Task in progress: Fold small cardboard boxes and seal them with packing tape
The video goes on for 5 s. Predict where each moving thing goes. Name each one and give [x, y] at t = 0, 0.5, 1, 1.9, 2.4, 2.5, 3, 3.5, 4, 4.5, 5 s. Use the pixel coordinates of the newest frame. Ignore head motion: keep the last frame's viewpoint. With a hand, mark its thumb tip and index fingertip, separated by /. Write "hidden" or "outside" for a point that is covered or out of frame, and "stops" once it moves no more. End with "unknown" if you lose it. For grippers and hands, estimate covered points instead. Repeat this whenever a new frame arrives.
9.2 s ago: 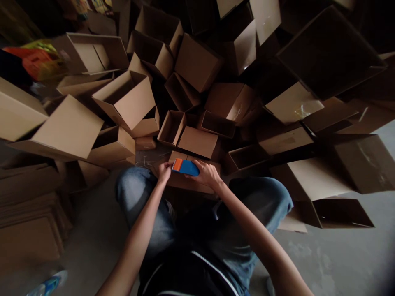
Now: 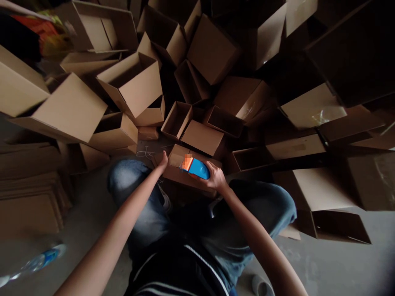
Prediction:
right hand: [195, 175]/[200, 165] [195, 174]/[200, 165] [194, 175]/[198, 164] [193, 175]/[196, 162] [192, 175]/[196, 162] [192, 175]/[196, 162] [194, 176]/[196, 161] [199, 171]/[198, 160] [200, 166]/[204, 168] stops

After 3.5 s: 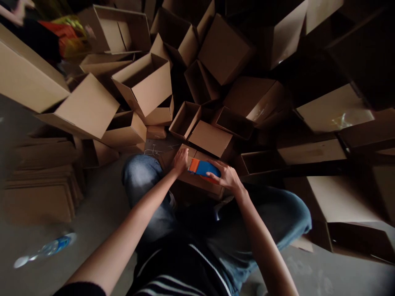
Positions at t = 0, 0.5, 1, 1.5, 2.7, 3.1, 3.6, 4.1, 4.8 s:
left hand: [186, 153]/[189, 151] [189, 153]/[191, 153] [190, 155]/[192, 154] [191, 156]/[193, 157] stops
right hand: [206, 172]/[206, 161] [208, 167]/[211, 169] [210, 164]/[210, 169] stops

